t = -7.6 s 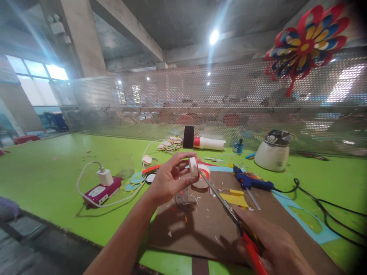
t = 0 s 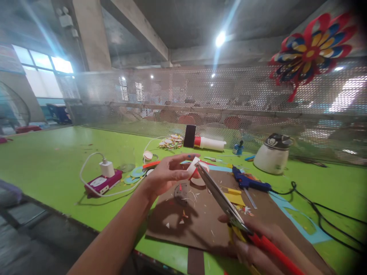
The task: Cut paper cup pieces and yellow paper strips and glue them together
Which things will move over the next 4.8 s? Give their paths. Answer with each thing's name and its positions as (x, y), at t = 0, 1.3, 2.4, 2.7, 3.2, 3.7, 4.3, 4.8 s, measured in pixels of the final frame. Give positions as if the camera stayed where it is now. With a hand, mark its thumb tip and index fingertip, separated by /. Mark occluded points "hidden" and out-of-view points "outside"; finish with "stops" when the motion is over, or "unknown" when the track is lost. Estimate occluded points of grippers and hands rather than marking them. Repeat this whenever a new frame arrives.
small white paper cup bottom: (193, 166) (194, 160) (199, 164) stops
left hand: (190, 177)/(200, 157) (196, 170)/(200, 150) (202, 175)/(205, 154) (205, 176)/(204, 154) stops

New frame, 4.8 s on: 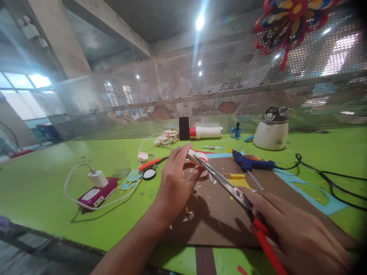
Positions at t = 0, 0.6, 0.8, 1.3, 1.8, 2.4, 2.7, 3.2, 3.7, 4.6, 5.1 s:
red and yellow handled scissors: (243, 199) (244, 199) (245, 199) (255, 201) (244, 198) stops
right hand: (253, 223)/(238, 192) (255, 220)/(240, 199) (256, 220)/(240, 201) (258, 213)/(243, 198) (255, 219)/(238, 193) (258, 218)/(239, 193) (257, 220)/(240, 193) (251, 215)/(236, 191) (256, 221)/(240, 196) stops

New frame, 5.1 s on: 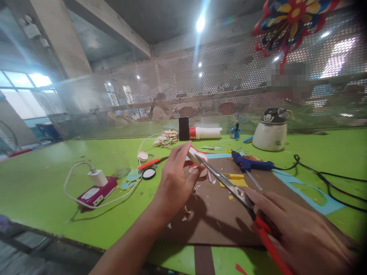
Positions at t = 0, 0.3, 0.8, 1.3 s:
red and yellow handled scissors: (244, 199) (244, 199) (245, 201) (253, 207)
left hand: (199, 166)/(195, 143) (199, 167)/(196, 143) (200, 167)/(197, 144) (198, 164)/(187, 141)

